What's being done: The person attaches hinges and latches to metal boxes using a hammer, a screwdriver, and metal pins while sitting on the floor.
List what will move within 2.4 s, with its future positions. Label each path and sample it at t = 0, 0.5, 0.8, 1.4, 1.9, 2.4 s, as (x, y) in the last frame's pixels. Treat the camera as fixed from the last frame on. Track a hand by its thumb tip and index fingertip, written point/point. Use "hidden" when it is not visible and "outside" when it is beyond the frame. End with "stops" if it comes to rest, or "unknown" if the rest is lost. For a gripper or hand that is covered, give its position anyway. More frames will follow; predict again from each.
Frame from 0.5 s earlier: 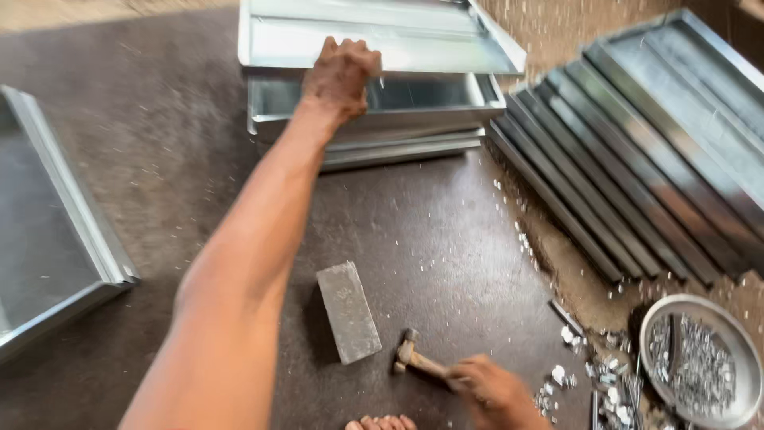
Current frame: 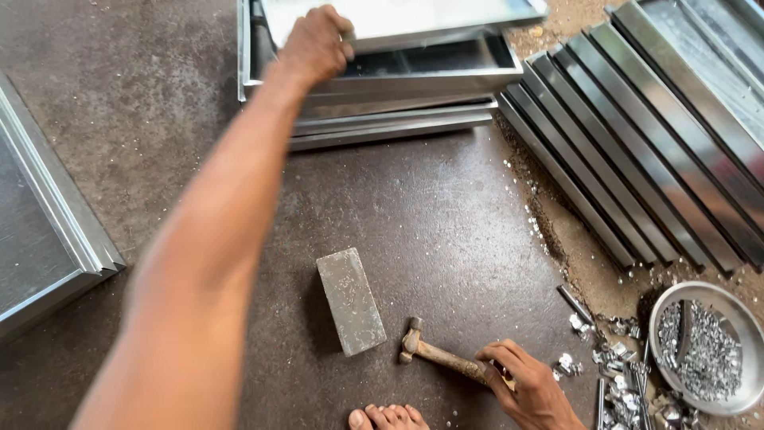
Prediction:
shallow shiny metal tray: (400, 17) (287, 132) stops
rectangular sheet-metal box: (36, 221) (36, 221) outside outside (290, 376) (290, 394)
wooden-handled hammer: (451, 360) (448, 360) (436, 376) (436, 376) hidden hidden
left hand: (340, 55)/(345, 48) (167, 147)/(122, 113) outside (331, 416)/outside (202, 393)/(230, 377) outside
right hand: (485, 372)/(480, 360) (460, 395)/(459, 359) (430, 380)/(421, 357) outside (298, 362)/(321, 306) (396, 412)/(402, 364)

